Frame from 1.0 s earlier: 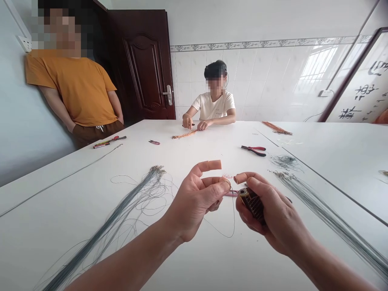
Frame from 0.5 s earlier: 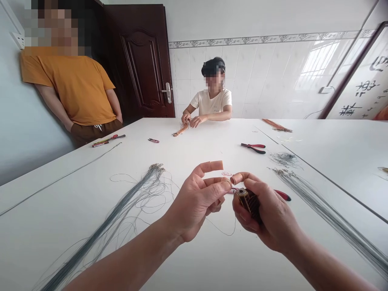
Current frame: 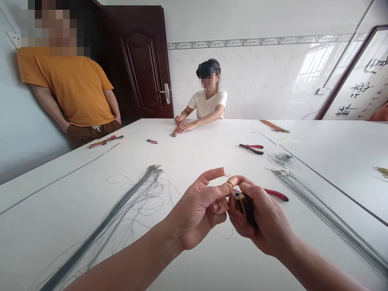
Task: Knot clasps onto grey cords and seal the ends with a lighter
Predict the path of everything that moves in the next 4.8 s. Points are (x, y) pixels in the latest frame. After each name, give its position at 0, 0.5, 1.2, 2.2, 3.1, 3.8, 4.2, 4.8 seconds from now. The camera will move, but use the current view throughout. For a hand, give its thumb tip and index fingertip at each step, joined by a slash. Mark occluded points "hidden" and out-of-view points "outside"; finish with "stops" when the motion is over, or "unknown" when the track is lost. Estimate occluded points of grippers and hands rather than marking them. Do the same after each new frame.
dark red and gold lighter: (244, 207) (245, 209) (245, 209) (256, 190) (248, 194) (225, 205) stops
grey cord with clasp: (231, 233) (232, 234) (232, 234) (230, 223) (235, 228) (230, 229) (232, 232) (234, 233)
left hand: (231, 185)/(225, 172) (232, 187)/(226, 173) (232, 186)/(227, 173) (225, 184)/(214, 166) (231, 189)/(217, 167) (223, 182)/(210, 165) (225, 185)/(212, 167) (227, 186)/(214, 169)
right hand: (235, 185)/(232, 192) (235, 184)/(232, 191) (235, 183)/(230, 192) (235, 188)/(242, 176) (230, 193)/(238, 178) (227, 209)/(216, 192) (229, 212)/(220, 207) (227, 213)/(219, 205)

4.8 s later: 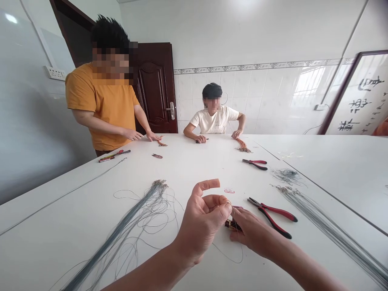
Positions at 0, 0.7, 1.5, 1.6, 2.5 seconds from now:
dark red and gold lighter: (234, 226) (238, 239) stops
grey cord with clasp: (242, 254) (241, 259) (240, 270) (241, 270) (229, 213)
left hand: (233, 204)/(219, 186) (228, 203)/(218, 186) (232, 217)/(226, 193) (233, 220)/(228, 194) (225, 203)/(218, 184)
right hand: (234, 233)/(226, 224) (232, 208)/(231, 196) (235, 210)/(232, 198) (235, 213)/(233, 199) (233, 208)/(234, 197)

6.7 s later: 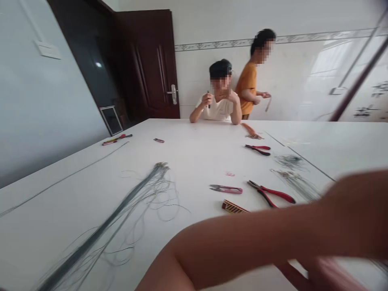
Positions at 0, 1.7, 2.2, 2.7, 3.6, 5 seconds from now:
grey cord with clasp: hidden hidden hidden (129, 177) (265, 137) (234, 218)
right hand: (271, 254)/(264, 233) (184, 242)/(168, 235) unknown

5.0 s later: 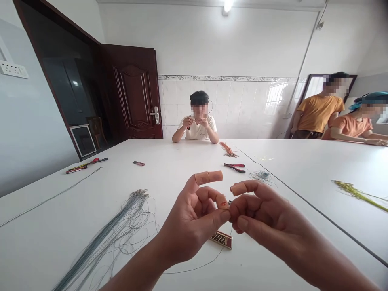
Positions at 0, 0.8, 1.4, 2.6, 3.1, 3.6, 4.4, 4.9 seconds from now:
grey cord with clasp: (213, 259) (217, 257) (218, 253) (223, 191) (235, 220) (243, 278) (249, 261) (248, 266)
left hand: (229, 209)/(220, 178) (231, 217)/(228, 186) (231, 211)/(226, 180) (178, 165)/(167, 152) (180, 166)/(169, 153) (232, 216)/(232, 186) stops
right hand: (237, 213)/(233, 194) (234, 220)/(229, 199) (238, 203)/(233, 192) (263, 216)/(258, 203) unknown

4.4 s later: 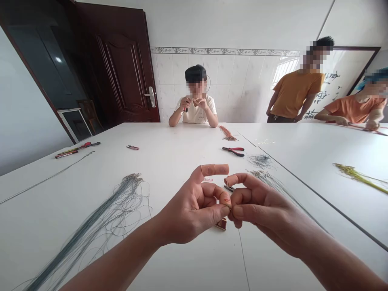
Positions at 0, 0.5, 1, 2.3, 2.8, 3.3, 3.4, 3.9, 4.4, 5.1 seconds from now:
dark red and gold lighter: (221, 225) (221, 225) (221, 225) (237, 215) (241, 208) (244, 207) (243, 210) (248, 209) (249, 219) (247, 222)
grey cord with clasp: (242, 255) (241, 260) (240, 256) (232, 248) (235, 249) (239, 255) (239, 259) (243, 258) (250, 272) (252, 272)
left hand: (228, 206)/(228, 172) (227, 203)/(225, 171) (223, 195)/(220, 163) (219, 196)/(216, 172) (225, 202)/(221, 177) (227, 203)/(224, 177) (229, 204)/(225, 178) (229, 197)/(222, 171) (233, 199)/(227, 176) (237, 205)/(233, 186)
right hand: (231, 205)/(227, 186) (231, 202)/(231, 187) (228, 191)/(228, 187) (228, 197)/(221, 185) (232, 197)/(229, 183) (230, 201)/(230, 183) (230, 202)/(230, 184) (245, 184)/(233, 192) (246, 193)/(236, 200) (246, 200)/(239, 205)

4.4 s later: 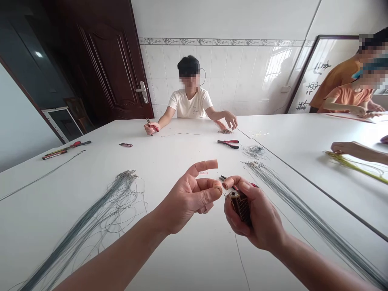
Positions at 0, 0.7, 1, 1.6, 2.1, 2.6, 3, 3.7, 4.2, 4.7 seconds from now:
dark red and gold lighter: (241, 207) (239, 210) (239, 209) (240, 210) (240, 212) (240, 214) (242, 208) (247, 194) (258, 200) (253, 210)
grey cord with clasp: (240, 257) (243, 257) (241, 255) (240, 256) (240, 257) (240, 258) (242, 257) (240, 251) (242, 248) (237, 251)
left hand: (223, 189)/(218, 167) (228, 194)/(224, 176) (228, 196)/(225, 177) (228, 198)/(224, 175) (228, 199)/(225, 176) (228, 201)/(224, 176) (226, 194)/(221, 172) (226, 194)/(217, 168) (226, 191)/(215, 165) (227, 195)/(218, 171)
right hand: (237, 182)/(228, 190) (237, 189)/(231, 195) (237, 188)/(229, 196) (237, 188)/(230, 199) (235, 191)/(231, 201) (236, 193)/(232, 204) (242, 184)/(230, 194) (227, 192)/(235, 184) (237, 197)/(244, 186) (236, 205)/(235, 193)

